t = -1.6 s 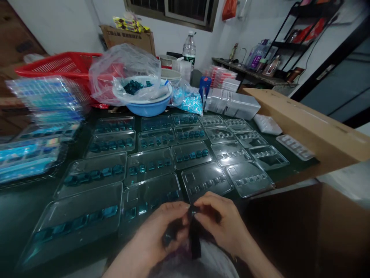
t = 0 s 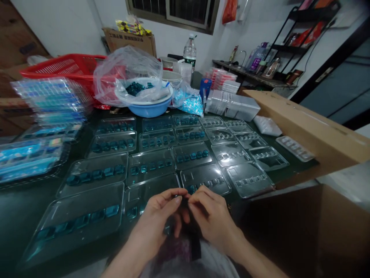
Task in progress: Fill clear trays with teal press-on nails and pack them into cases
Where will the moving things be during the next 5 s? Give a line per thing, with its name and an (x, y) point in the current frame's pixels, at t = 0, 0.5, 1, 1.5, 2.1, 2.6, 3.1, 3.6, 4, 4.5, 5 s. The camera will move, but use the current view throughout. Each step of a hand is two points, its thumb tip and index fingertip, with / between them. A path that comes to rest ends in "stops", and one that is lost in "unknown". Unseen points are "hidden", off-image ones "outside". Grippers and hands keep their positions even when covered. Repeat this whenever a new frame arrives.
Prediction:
teal press-on nail: (187, 198) (185, 193) (185, 193) (187, 200) (192, 196) (193, 193) (190, 206) (193, 205) (199, 201) (199, 187) (195, 186)
left hand: (183, 195)/(189, 193) (185, 193)/(192, 190) (185, 197)/(184, 193) (189, 205)/(188, 195) (192, 215)/(185, 200) (175, 194)/(180, 201) (189, 211)/(190, 217) (188, 202)/(184, 213) (187, 198)/(190, 204) (170, 186)/(177, 190) (170, 186)/(177, 189)
right hand: (195, 205)/(189, 208) (184, 208)/(183, 200) (189, 198)/(186, 192) (192, 203)/(186, 201) (201, 187)/(197, 188) (194, 192)/(193, 194) (193, 202)/(195, 205) (199, 214)/(192, 205) (207, 204)/(205, 202) (203, 188)/(203, 186) (201, 186)/(195, 186)

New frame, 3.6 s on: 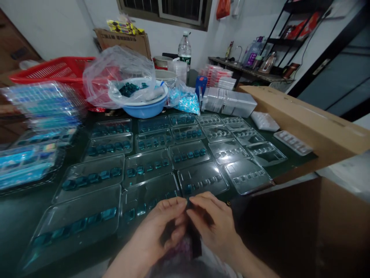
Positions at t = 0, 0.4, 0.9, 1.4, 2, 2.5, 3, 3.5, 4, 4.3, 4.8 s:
teal press-on nail: (188, 205) (196, 200) (196, 186) stops
teal press-on nail: hidden hidden hidden hidden hidden (179, 195) (188, 195) (184, 196) (190, 190) (181, 196) (180, 193)
left hand: (184, 202)/(180, 213) (183, 198)/(186, 204) (165, 187)/(172, 190) (165, 186)/(172, 189) (165, 182)/(173, 182) (175, 188)/(182, 190) (188, 198)/(187, 196) (184, 200)/(183, 195) (176, 199)/(185, 202) (177, 196)/(178, 196) (180, 198)/(180, 199)
right hand: (195, 214)/(188, 205) (203, 203)/(201, 201) (200, 187)/(200, 184) (197, 185)/(192, 185) (183, 207)/(175, 194) (187, 202)/(181, 196) (195, 194)/(193, 199) (189, 198)/(187, 198) (198, 188)/(196, 186) (190, 202)/(185, 198) (187, 201)/(180, 195)

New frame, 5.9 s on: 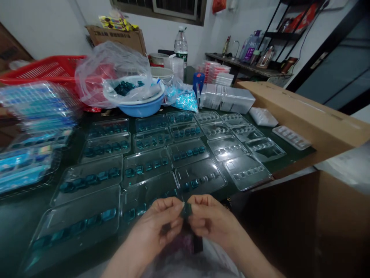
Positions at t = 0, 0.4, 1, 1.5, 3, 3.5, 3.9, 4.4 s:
teal press-on nail: (187, 209) (188, 206) (191, 202) (205, 178) hidden hidden hidden hidden
teal press-on nail: hidden hidden hidden hidden (179, 197) (181, 193) (182, 189) (182, 188)
left hand: (181, 205)/(177, 218) (185, 201)/(182, 215) (188, 198)/(184, 213) (180, 195)/(184, 189) (177, 197)/(180, 192) (179, 197)/(180, 188) (176, 196)/(179, 184) (177, 193)/(178, 188)
right hand: (193, 206)/(195, 211) (194, 206)/(199, 213) (197, 211)/(193, 203) (212, 181)/(206, 178) (186, 198)/(185, 195) (185, 197)/(187, 196) (185, 198)/(188, 196) (184, 193)/(185, 193)

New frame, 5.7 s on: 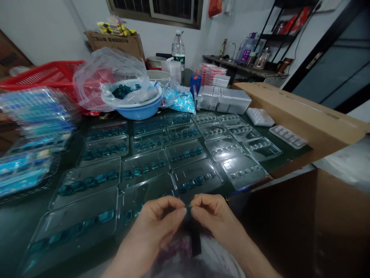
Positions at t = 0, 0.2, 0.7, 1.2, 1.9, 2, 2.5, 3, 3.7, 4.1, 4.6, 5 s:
teal press-on nail: (188, 208) (191, 215) (202, 216) (203, 212) (201, 200) (201, 199) (208, 186) (207, 174) hidden hidden (210, 172) (210, 172)
teal press-on nail: hidden hidden hidden hidden hidden hidden hidden (182, 183) (187, 190) (188, 190) (193, 195) (194, 199)
left hand: (184, 207)/(186, 213) (185, 206)/(187, 216) (195, 210)/(194, 219) (195, 206)/(187, 206) (193, 196)/(187, 196) (195, 195)/(189, 196) (193, 191)/(194, 187) (183, 186)/(184, 179) (187, 200)/(189, 182) (188, 196)/(197, 184) (193, 200)/(197, 189) (193, 198)/(192, 201)
right hand: (194, 209)/(195, 218) (196, 210)/(197, 220) (202, 209)/(202, 220) (204, 207)/(206, 215) (200, 211)/(197, 200) (201, 209)/(198, 201) (210, 192)/(207, 187) (209, 177)/(206, 174) (194, 196)/(188, 197) (194, 197)/(188, 196) (196, 197)/(195, 202) (195, 198)/(197, 202)

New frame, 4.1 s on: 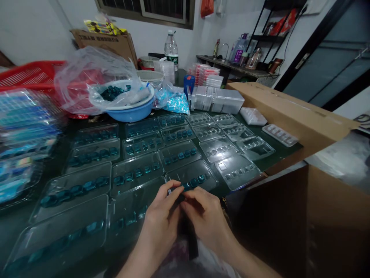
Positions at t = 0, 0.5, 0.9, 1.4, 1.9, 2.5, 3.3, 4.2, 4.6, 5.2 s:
teal press-on nail: (181, 197) (185, 201) (185, 207) (185, 204) (186, 209) (187, 205) (209, 174) stops
teal press-on nail: hidden hidden hidden hidden hidden hidden hidden (173, 199) (183, 197) (181, 206)
left hand: (182, 203)/(190, 189) (187, 206)/(191, 194) (187, 204)/(185, 207) (185, 197)/(180, 200) (187, 198)/(179, 201) (186, 199)/(178, 202) (178, 194)/(180, 194) (163, 180)/(179, 180) (178, 195)/(187, 189) (187, 210)/(182, 207)
right hand: (188, 203)/(182, 202) (190, 202)/(190, 208) (189, 204)/(191, 207) (191, 200)/(193, 205) (194, 207)/(195, 206) (196, 208)/(194, 196) (214, 176)/(210, 171) (192, 197)/(184, 186) (186, 202)/(185, 206) (184, 208)/(187, 214)

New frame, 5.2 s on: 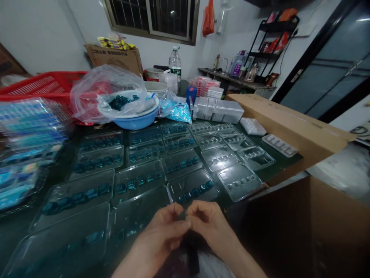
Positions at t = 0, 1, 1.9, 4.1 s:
teal press-on nail: (184, 215) (198, 213) (229, 185) hidden
clear plastic bag of teal nails: (110, 93) (110, 93) (110, 93) (116, 102)
left hand: (190, 221)/(185, 217) (198, 206)/(198, 207) (187, 202)/(187, 199) (117, 87)/(116, 87)
right hand: (187, 218)/(190, 225) (203, 219)/(201, 214) (237, 186)/(230, 185) (128, 43)/(131, 44)

